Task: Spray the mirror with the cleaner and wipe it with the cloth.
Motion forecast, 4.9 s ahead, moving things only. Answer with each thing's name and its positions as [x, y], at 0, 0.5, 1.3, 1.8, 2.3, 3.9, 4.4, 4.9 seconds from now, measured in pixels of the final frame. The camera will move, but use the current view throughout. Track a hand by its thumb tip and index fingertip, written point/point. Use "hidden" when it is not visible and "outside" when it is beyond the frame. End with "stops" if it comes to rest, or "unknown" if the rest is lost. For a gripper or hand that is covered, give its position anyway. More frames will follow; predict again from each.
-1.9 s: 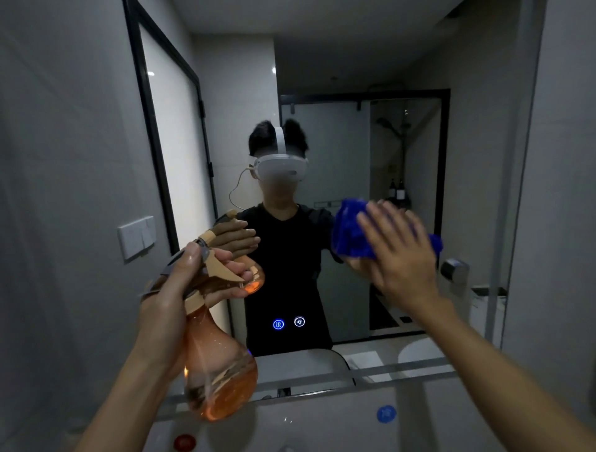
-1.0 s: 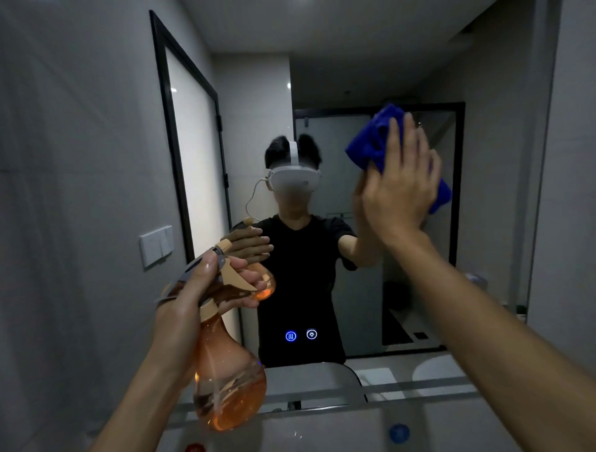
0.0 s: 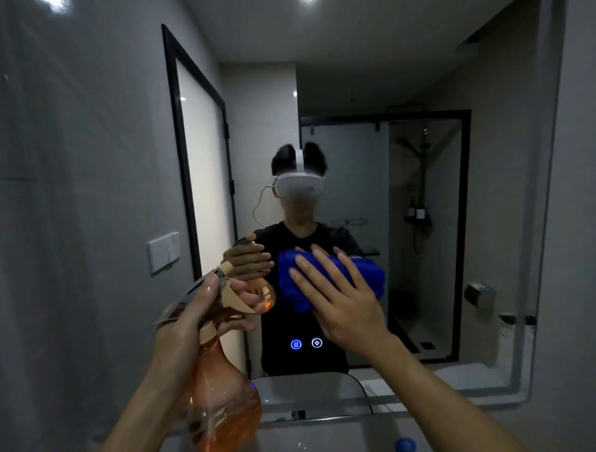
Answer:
orange spray bottle: [216, 371] [107, 403] [30, 408] [10, 411] outside outside outside outside
blue cloth: [328, 278] [320, 273] [223, 299] [210, 193] [253, 192] [199, 291] [83, 223] [124, 207]
left hand: [217, 280]/[246, 289] [117, 300]/[151, 312] [38, 310]/[90, 316] [19, 304]/[76, 312] [11, 315]/[65, 318] outside unknown
right hand: [315, 297]/[301, 264] [313, 287]/[310, 251] [223, 318]/[188, 293] [197, 211]/[192, 162] [244, 206]/[245, 164] [194, 309]/[170, 274] [73, 240]/[42, 198] [113, 224]/[89, 183]

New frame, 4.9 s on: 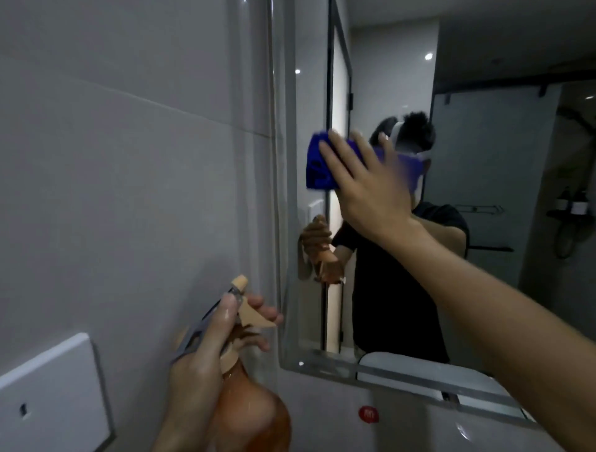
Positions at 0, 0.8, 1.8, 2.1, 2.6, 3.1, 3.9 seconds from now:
orange spray bottle: [238, 384] [242, 395] [260, 397] [372, 433] outside outside outside
blue cloth: [359, 166] [356, 163] [334, 271] [449, 249] outside outside outside
left hand: [240, 302]/[257, 293] [234, 292]/[261, 298] [269, 290]/[289, 300] [382, 315]/[377, 319] outside outside outside
right hand: [344, 183]/[332, 141] [338, 181]/[332, 134] [333, 293]/[301, 264] [438, 265]/[411, 233] outside outside outside

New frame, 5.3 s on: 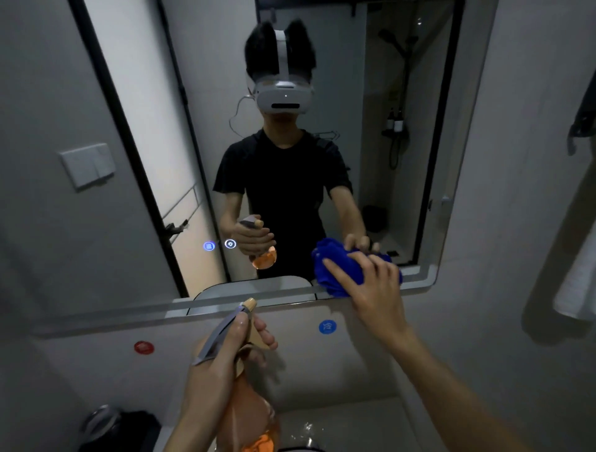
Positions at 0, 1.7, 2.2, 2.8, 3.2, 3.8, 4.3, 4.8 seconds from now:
orange spray bottle: [242, 399] [186, 390] [158, 389] [39, 427] outside [14, 417] outside [3, 404]
blue cloth: [345, 267] [323, 291] [282, 218] [291, 245] [206, 138] [172, 235] [178, 313] [119, 157]
left hand: [250, 311]/[266, 321] [198, 297]/[218, 327] [164, 326]/[198, 321] [57, 331]/[82, 334] [12, 329]/[43, 329] [39, 337]/[57, 360] outside/[68, 333] [15, 323]/[51, 325]
right hand: [355, 283]/[333, 254] [317, 311]/[308, 283] [288, 241]/[276, 200] [305, 268]/[308, 229] [211, 155]/[221, 99] [186, 255]/[158, 221] [174, 334]/[147, 310] [131, 185]/[108, 137]

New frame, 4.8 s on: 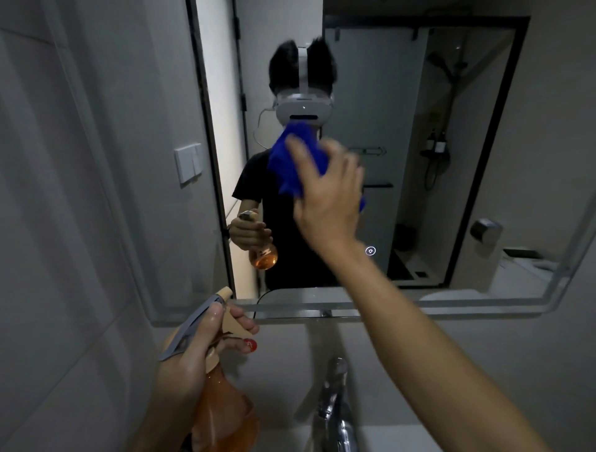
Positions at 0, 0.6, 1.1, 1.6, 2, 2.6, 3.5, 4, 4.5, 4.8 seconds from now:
orange spray bottle: [218, 387] [160, 423] [117, 415] [85, 428] [91, 417] [83, 408] outside [17, 451] [12, 432] [15, 435]
blue cloth: [302, 160] [309, 301] [271, 171] [259, 313] [207, 183] [260, 175] [234, 270] [169, 299] [159, 168] [199, 317]
left hand: [219, 310]/[241, 315] [169, 332]/[190, 332] [98, 328]/[136, 328] [79, 356]/[130, 338] [106, 317]/[135, 315] [100, 304]/[131, 310] [47, 357]/[89, 369] [16, 354]/[83, 336] [13, 324]/[65, 309] outside/[69, 316]
right hand: [305, 187]/[297, 141] [316, 328]/[295, 293] [275, 195]/[268, 147] [261, 325]/[235, 307] [213, 204]/[202, 163] [267, 198]/[256, 150] [240, 283]/[222, 252] [161, 318]/[138, 296] [167, 189]/[155, 147] [196, 336]/[172, 319]

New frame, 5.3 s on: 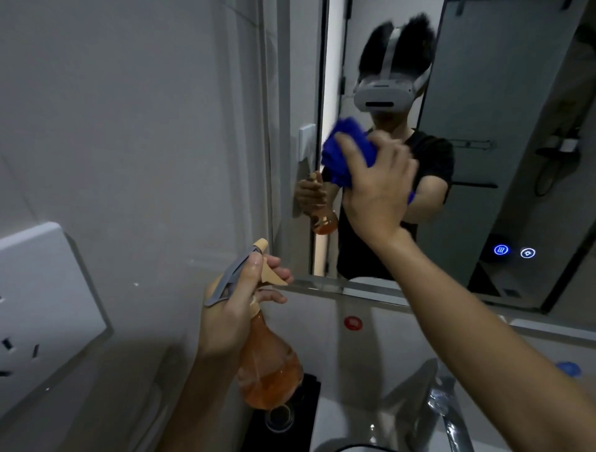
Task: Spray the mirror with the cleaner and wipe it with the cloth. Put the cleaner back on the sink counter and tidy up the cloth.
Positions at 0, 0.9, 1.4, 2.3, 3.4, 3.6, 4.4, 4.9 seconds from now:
orange spray bottle: [262, 340] outside outside outside outside stops
blue cloth: [350, 155] [391, 339] outside outside outside outside outside outside
left hand: [255, 256]/[268, 253] [292, 344]/[286, 322] outside outside outside outside outside outside
right hand: [348, 173]/[349, 134] [379, 343]/[385, 299] outside outside outside outside outside outside

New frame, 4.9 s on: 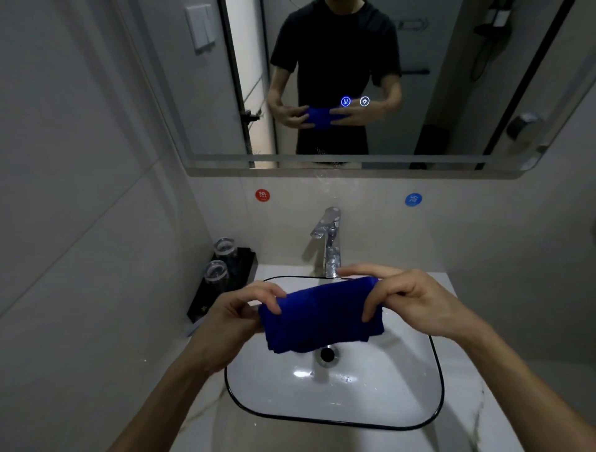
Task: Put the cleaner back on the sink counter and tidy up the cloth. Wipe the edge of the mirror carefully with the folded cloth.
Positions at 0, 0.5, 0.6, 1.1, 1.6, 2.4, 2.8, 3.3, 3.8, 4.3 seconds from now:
blue cloth: [321, 315] [361, 276] [374, 257] [508, 32] outside outside outside outside outside [513, 158]
left hand: [274, 318]/[281, 310] [308, 277]/[315, 262] [347, 279]/[331, 243] [468, 50]/[479, 6] outside unknown
right hand: [376, 295]/[363, 317] [400, 279]/[386, 265] [409, 293]/[401, 246] [529, 71]/[555, 19] outside unknown

